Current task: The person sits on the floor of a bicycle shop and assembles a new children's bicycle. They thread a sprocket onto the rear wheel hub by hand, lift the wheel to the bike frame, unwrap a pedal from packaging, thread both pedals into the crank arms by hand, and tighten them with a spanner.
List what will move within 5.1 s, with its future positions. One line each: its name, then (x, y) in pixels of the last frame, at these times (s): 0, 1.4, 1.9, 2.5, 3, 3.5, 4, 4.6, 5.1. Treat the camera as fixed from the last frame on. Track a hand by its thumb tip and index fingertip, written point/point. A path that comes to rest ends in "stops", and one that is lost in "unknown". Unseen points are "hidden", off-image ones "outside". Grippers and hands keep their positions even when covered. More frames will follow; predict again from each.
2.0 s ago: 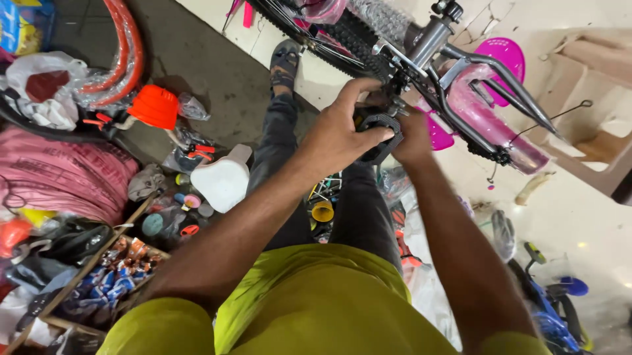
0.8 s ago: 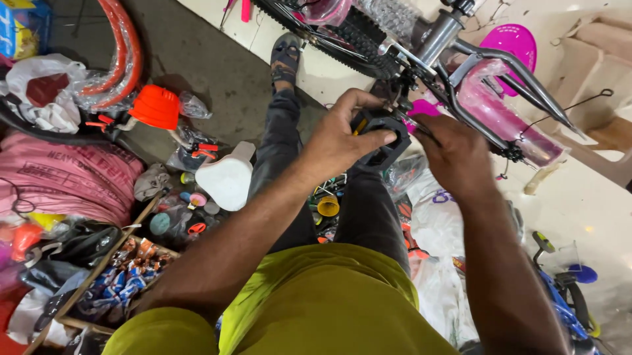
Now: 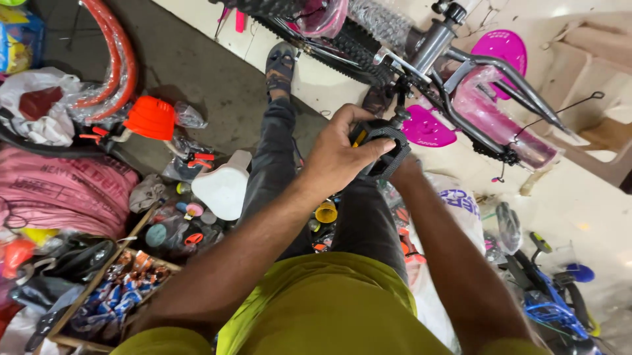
flat steel spanner: hidden (416, 125) (429, 135) (450, 153) (451, 155) (434, 137) (446, 142) (465, 151) (453, 153)
black pedal with amber reflector: (379, 147) (386, 145) (384, 145) (386, 143) (387, 144) (388, 145) (388, 147) (387, 143) (392, 148)
right hand: (374, 147)/(372, 132) (414, 130)/(407, 115) (382, 123)/(370, 113) (470, 174)/(475, 163) (487, 184)/(488, 185) (433, 147)/(433, 131) (380, 111)/(361, 106) (487, 180)/(488, 157) (488, 180)/(498, 172)

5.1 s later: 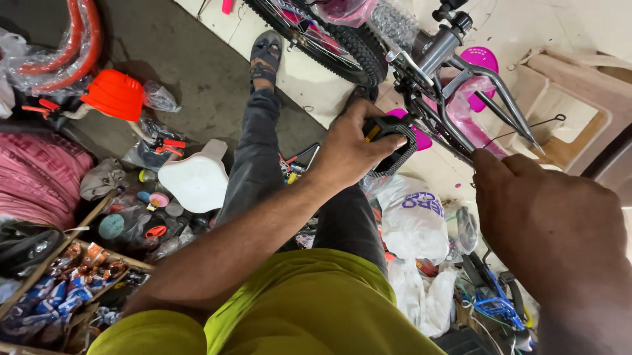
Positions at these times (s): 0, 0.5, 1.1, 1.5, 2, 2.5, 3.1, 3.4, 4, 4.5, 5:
flat steel spanner: (454, 150) (437, 144) (450, 152) (460, 157) (449, 152) (304, 103) (448, 168) (469, 161) (456, 143) (403, 113) (442, 136)
left hand: (403, 139)/(383, 119) (402, 143)/(385, 118) (401, 140)/(386, 117) (402, 141)/(385, 120) (402, 141)/(383, 121) (403, 141)/(387, 119) (401, 142)/(384, 121) (403, 140)/(394, 114) (412, 140)/(413, 113) (409, 138)/(394, 98) (403, 141)/(383, 87)
right hand: (487, 177)/(495, 170) (438, 158)/(441, 141) (370, 124)/(364, 112) (468, 177)/(473, 155) (466, 172)/(468, 157) (380, 132)/(378, 112) (445, 192)/(447, 173) (502, 193)/(500, 163) (506, 192)/(504, 159) (418, 118)/(405, 111) (393, 159)/(390, 147)

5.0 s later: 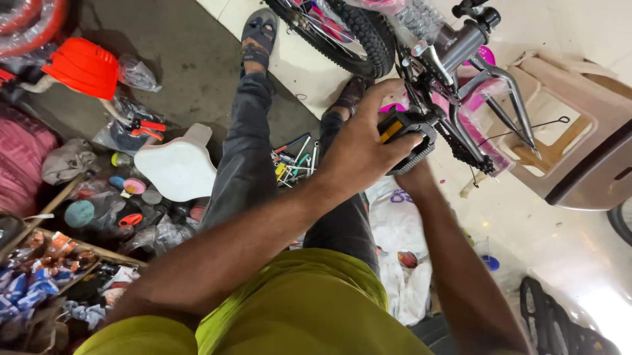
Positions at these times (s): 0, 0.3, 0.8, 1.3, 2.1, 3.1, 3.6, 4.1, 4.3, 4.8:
flat steel spanner: (447, 135) (485, 159) (478, 162) (391, 107) (471, 158) (364, 86) (407, 116) (471, 159) (476, 157) (438, 128)
black pedal with amber reflector: (407, 140) (403, 138) (402, 139) (402, 140) (396, 132) (397, 131) (397, 132) (394, 126) (394, 126) (401, 133)
left hand: (417, 140)/(398, 81) (417, 138)/(400, 84) (416, 137)/(398, 84) (412, 139)/(396, 86) (405, 135)/(384, 70) (409, 136)/(380, 60) (406, 135)/(377, 60) (404, 130)/(379, 58) (405, 129)/(380, 58) (409, 134)/(382, 62)
right hand: (393, 156)/(391, 143) (488, 187)/(494, 172) (495, 190)/(504, 170) (390, 146)/(392, 133) (474, 188)/(480, 177) (372, 110)/(360, 93) (378, 146)/(372, 137) (480, 181)/(491, 167) (490, 179)/(502, 164) (435, 134)/(440, 123)

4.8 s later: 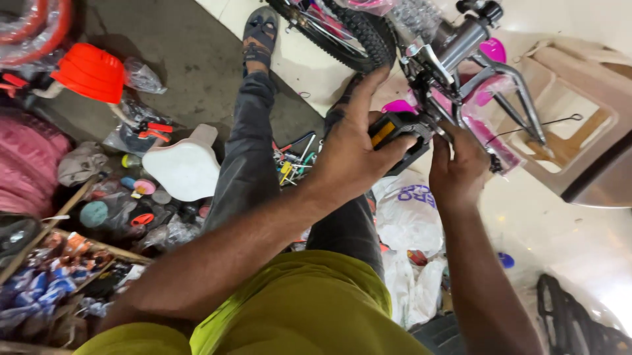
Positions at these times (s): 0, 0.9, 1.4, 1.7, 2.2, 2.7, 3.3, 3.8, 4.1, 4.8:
flat steel spanner: (442, 130) (373, 93) (337, 59) (348, 41) (400, 154) (472, 161) (441, 141) (412, 119) (387, 106) (375, 98)
black pedal with amber reflector: (400, 139) (351, 91) (341, 85) (350, 91) (376, 120) (401, 137) (389, 117) (369, 101) (350, 87) (345, 83)
left hand: (408, 141)/(379, 66) (365, 95)/(342, 68) (350, 96)/(334, 65) (357, 91)/(343, 68) (385, 116)/(370, 96) (411, 137)/(391, 110) (396, 129)/(394, 87) (376, 112)/(373, 71) (359, 95)/(355, 55) (355, 88)/(346, 53)
right hand: (439, 137)/(444, 125) (363, 98)/(363, 92) (329, 87)/(332, 56) (335, 75)/(331, 48) (398, 169)/(399, 154) (498, 191)/(512, 186) (476, 197)/(476, 181) (444, 170)/(448, 158) (410, 139)/(417, 127) (385, 108)/(396, 97)

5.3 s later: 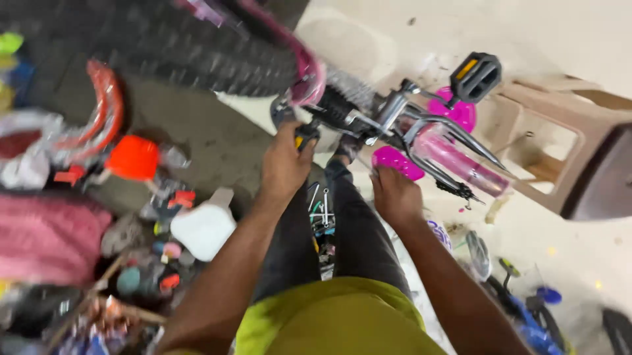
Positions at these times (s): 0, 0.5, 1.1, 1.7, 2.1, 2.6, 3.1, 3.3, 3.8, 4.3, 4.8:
flat steel spanner: (369, 166) (486, 187) (489, 107) (502, 109) (493, 105) (460, 90) (432, 61) (487, 112) (610, 89) (532, 137) (544, 94)
black pedal with amber reflector: (306, 135) (340, 148) (346, 151) hidden hidden hidden hidden hidden hidden hidden hidden
left hand: (313, 138)/(300, 120) (344, 147)/(329, 137) (351, 152)/(335, 141) (356, 152)/(348, 136) (360, 148)/(348, 136) (368, 141)/(348, 143) (355, 142)/(348, 142) (356, 139)/(352, 140) (360, 133)/(360, 135) (369, 135)/(363, 136) (360, 133)/(361, 138)
right hand: (372, 174)/(378, 167) (477, 207)/(478, 202) (507, 128)/(510, 119) (525, 129)/(533, 119) (511, 121)/(515, 110) (442, 91)/(437, 77) (426, 67)/(426, 52) (487, 131)/(497, 120) outside (554, 161)/(528, 158) (593, 112)/(595, 92)

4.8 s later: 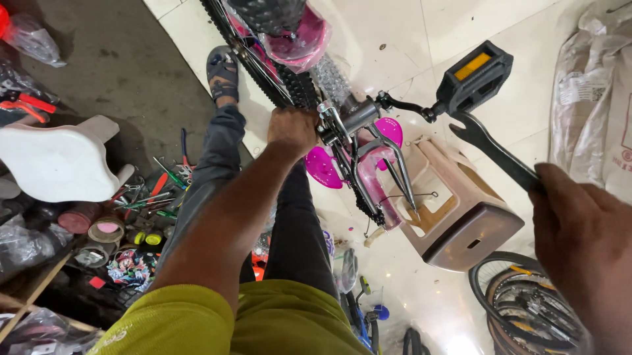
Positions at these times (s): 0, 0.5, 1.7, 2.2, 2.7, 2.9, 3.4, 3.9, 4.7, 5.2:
flat steel spanner: (504, 158) (489, 133) (421, 106) (503, 144) (490, 126) (485, 132) (474, 137) (416, 69) (487, 145) (472, 119)
left hand: (310, 123)/(307, 129) (313, 127)/(307, 129) (312, 122)/(309, 130) (313, 128)/(307, 132) (316, 130)/(311, 135) (315, 129)/(308, 137) (311, 123)/(299, 142) (309, 128)/(310, 132) (313, 129)/(303, 135) (316, 129)/(305, 138)
right hand: (534, 188)/(540, 172) (538, 176)/(540, 145) (417, 115)/(423, 104) (527, 175)/(529, 158) (524, 147)/(538, 165) (520, 160)/(529, 172) (492, 160)/(505, 168) (393, 57)/(396, 45) (508, 167)/(519, 157) (496, 147)/(517, 151)

